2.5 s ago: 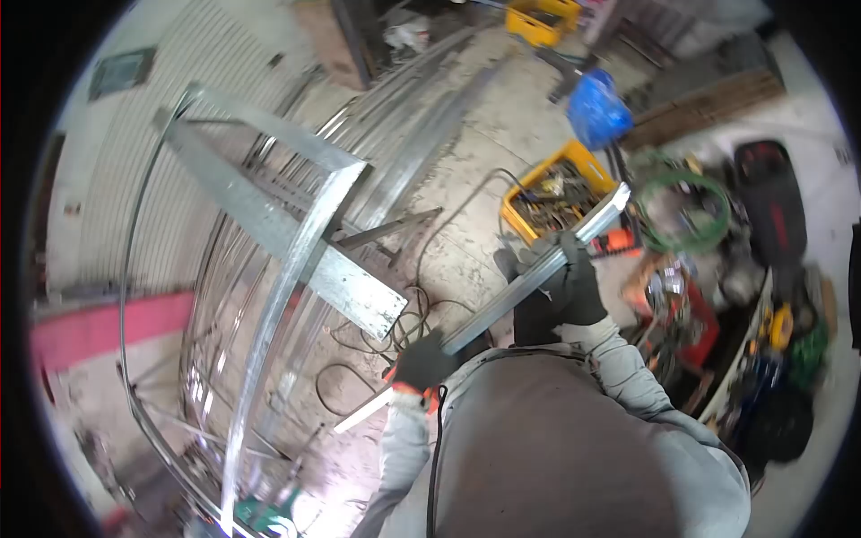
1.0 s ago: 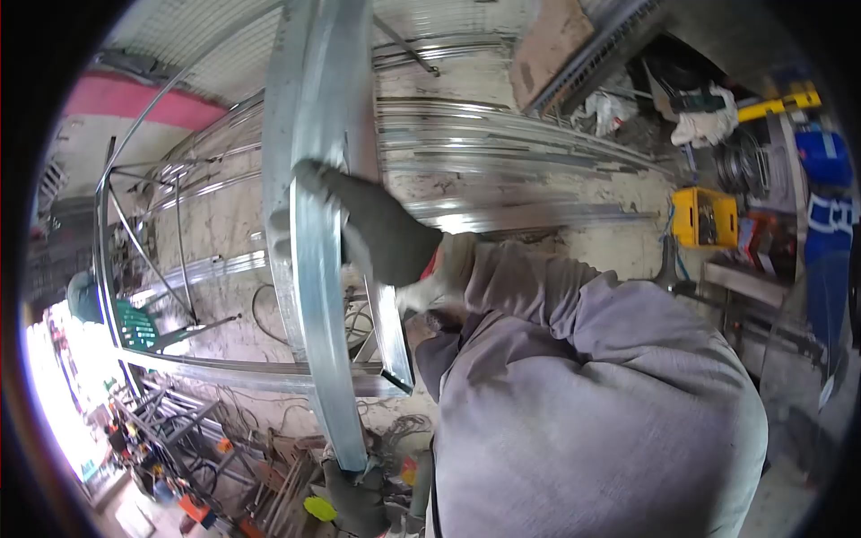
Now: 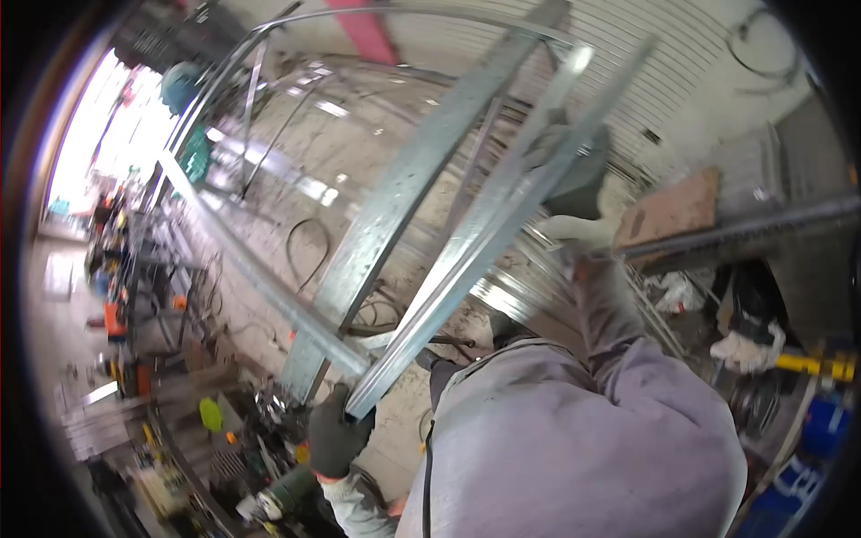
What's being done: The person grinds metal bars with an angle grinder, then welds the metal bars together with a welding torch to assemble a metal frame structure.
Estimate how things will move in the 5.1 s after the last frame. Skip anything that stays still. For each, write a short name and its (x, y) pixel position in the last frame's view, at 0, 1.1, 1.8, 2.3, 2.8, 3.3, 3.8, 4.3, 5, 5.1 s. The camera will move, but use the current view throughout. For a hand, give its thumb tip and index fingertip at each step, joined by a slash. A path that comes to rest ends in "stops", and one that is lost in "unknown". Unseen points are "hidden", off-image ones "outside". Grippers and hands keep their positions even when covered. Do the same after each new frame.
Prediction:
short galvanized metal tube with mitered ends: (492, 239) outside (443, 229) (472, 214) (479, 214) (492, 198) (487, 212) (467, 242) stops
left hand: (370, 408)/(357, 395) (246, 381)/(200, 374) (398, 363)/(365, 332) (426, 321)/(395, 289) (439, 319)/(410, 288) (430, 311)/(390, 283) (382, 343)/(364, 321) (337, 369)/(346, 353) (340, 352)/(351, 347) (342, 352)/(349, 346)
right hand: (563, 205)/(556, 177) outside (500, 136)/(476, 125) (523, 140)/(503, 135) (530, 141)/(513, 139) (527, 146)/(506, 140) (526, 146)/(510, 135) (510, 201)/(474, 184) stops

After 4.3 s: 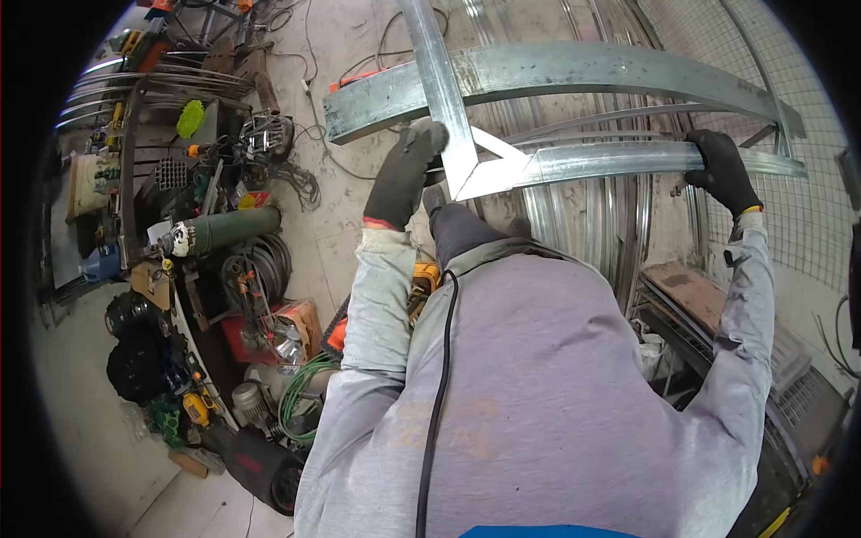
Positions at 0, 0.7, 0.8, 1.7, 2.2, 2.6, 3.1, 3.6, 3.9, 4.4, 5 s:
left hand: (430, 129)/(441, 125) (447, 118)/(455, 125) (445, 119)/(451, 122) (448, 120)/(455, 118) stops
right hand: (696, 175)/(691, 136) (696, 175)/(691, 137) (696, 176)/(690, 137) (668, 175)/(661, 135) (653, 176)/(647, 135) (653, 177)/(648, 137) (656, 178)/(648, 136) (650, 177)/(645, 137) (644, 180)/(638, 136) (571, 185)/(567, 144) (571, 185)/(565, 143)

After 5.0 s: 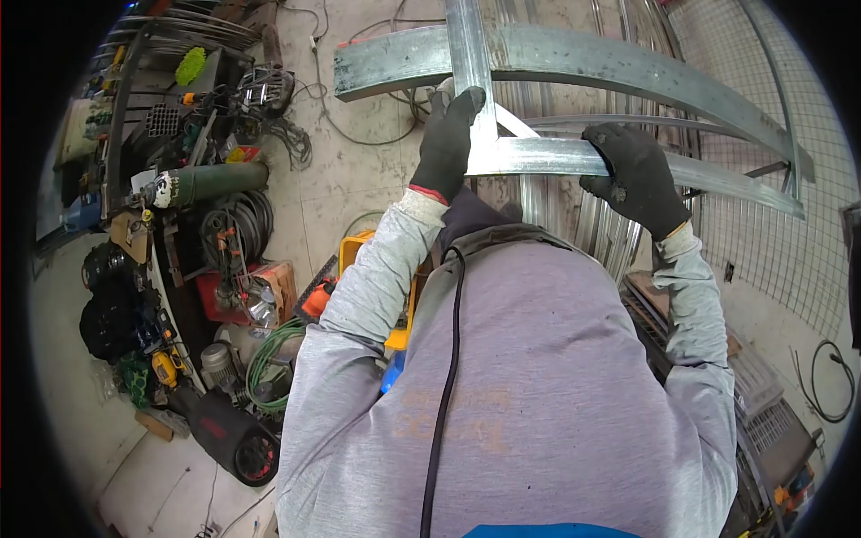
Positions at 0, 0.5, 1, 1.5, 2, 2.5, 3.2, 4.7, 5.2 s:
left hand: (468, 90)/(476, 85) (436, 110)/(458, 113) (453, 151)/(498, 152) (458, 159)/(498, 156) (470, 148)/(493, 153) (501, 66)/(440, 57) (489, 59)/(455, 26) (493, 54)/(447, 9) (489, 56)/(448, 15)
right hand: (589, 180)/(591, 137) (569, 182)/(569, 132) (556, 181)/(558, 137) (556, 181)/(557, 136) (554, 180)/(558, 135) (553, 181)/(554, 135) (554, 182)/(553, 133) (548, 182)/(553, 134) (541, 182)/(556, 136)

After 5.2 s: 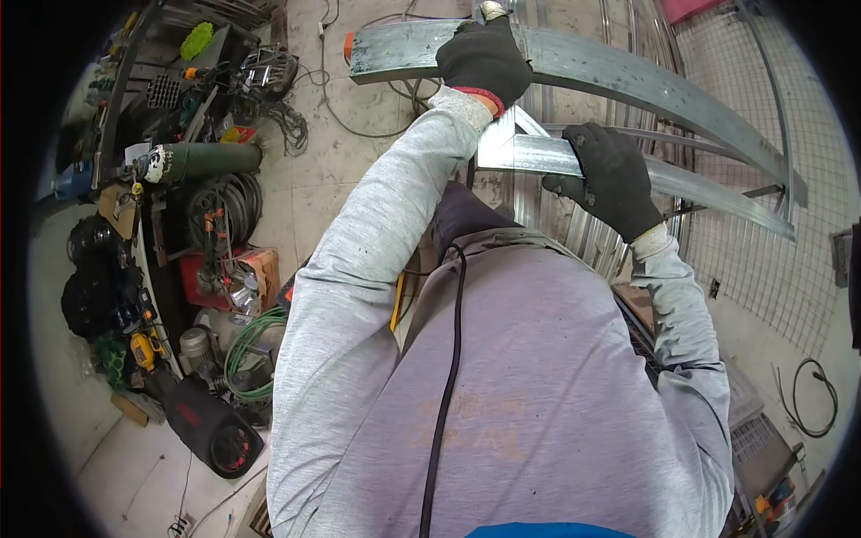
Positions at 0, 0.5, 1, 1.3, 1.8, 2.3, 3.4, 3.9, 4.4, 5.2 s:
short galvanized metal tube with mitered ends: (657, 175) (656, 178) (668, 179) (710, 196) (694, 191) (705, 192) (704, 195) (704, 194) (698, 192) (639, 171)
left hand: (511, 56)/(475, 11) (514, 55)/(481, 12) (503, 64)/(485, 43) (532, 165)/(540, 111) (527, 174)/(533, 120) (530, 176)/(534, 115) (535, 184)/(533, 119) (527, 182)/(521, 120) (528, 180)/(534, 115) (515, 57)/(462, 32)
right hand: (551, 183)/(570, 139) (550, 184)/(569, 138) (547, 177)/(560, 138) (558, 181)/(570, 151) (697, 197)/(703, 181) (718, 201)/(716, 181) (718, 203)/(716, 186) (734, 212)/(733, 195) (730, 207)/(732, 191) (623, 196)/(626, 149)

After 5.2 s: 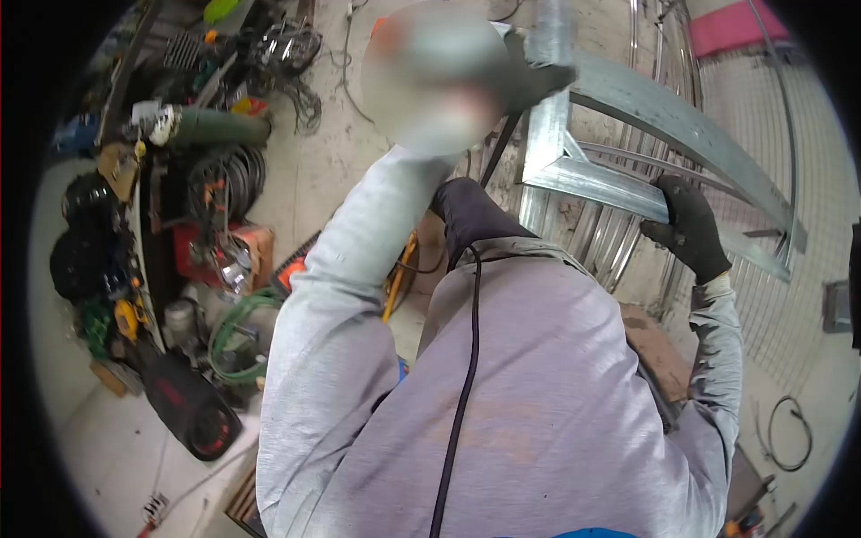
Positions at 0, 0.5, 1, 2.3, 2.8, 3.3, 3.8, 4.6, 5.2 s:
short galvanized metal tube with mitered ends: (666, 206) (670, 208) (668, 209) (667, 220) (657, 235) (651, 232) (683, 225) (700, 227) (694, 225)
left hand: (574, 77)/(518, 39) (575, 88)/(521, 50) (567, 80)/(531, 50) (569, 88)/(521, 60) (570, 83)/(534, 60) (566, 90)/(532, 60) (571, 85)/(521, 60) (561, 35)/(524, 0) (571, 32)/outside
right hand: (648, 227)/(658, 184) (632, 221)/(652, 182) (632, 219)/(652, 180) (636, 215)/(653, 182) (636, 226)/(650, 187) (638, 221)/(655, 182) (638, 219)/(657, 192) (639, 220)/(658, 198) (643, 226)/(673, 178)

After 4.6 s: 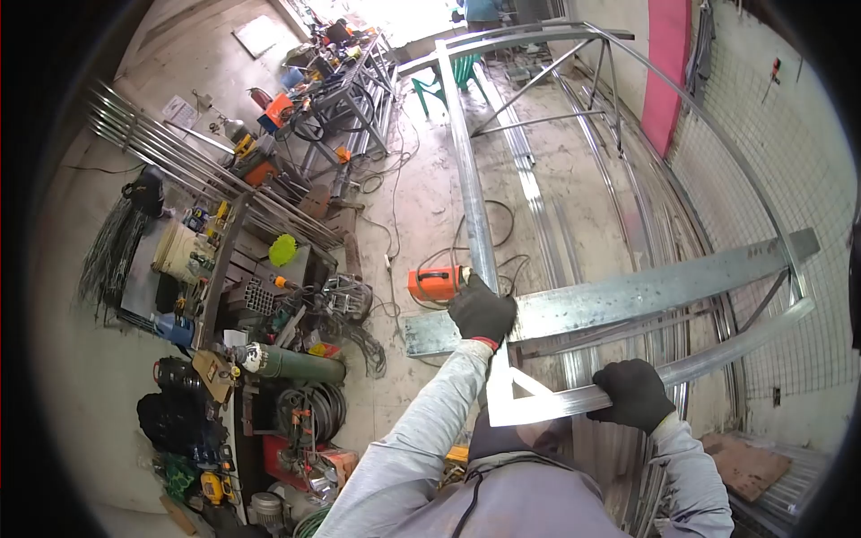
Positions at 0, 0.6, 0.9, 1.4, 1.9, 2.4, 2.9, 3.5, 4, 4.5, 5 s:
short galvanized metal tube with mitered ends: (673, 374) (668, 375) (668, 375) (668, 375) (708, 352) (717, 345) (712, 359) (693, 350) (741, 335) stops
left hand: (503, 296)/(472, 279) (508, 290)/(472, 275) (508, 287)/(475, 282) (599, 382)/(597, 358) (702, 387)/(702, 362) (745, 351)/(751, 325) (771, 334)/(770, 318) (775, 328)/(772, 323) (777, 327)/(775, 305) stops
right hand: (592, 414)/(605, 389) (593, 419)/(597, 377) (581, 478)/(613, 468) outside (650, 537)/(657, 534) (722, 456)/(727, 450) (805, 364)/(810, 350) (809, 294)/(796, 302) (808, 306)/(798, 299) (806, 315)/(805, 301) (803, 313)/(805, 302)

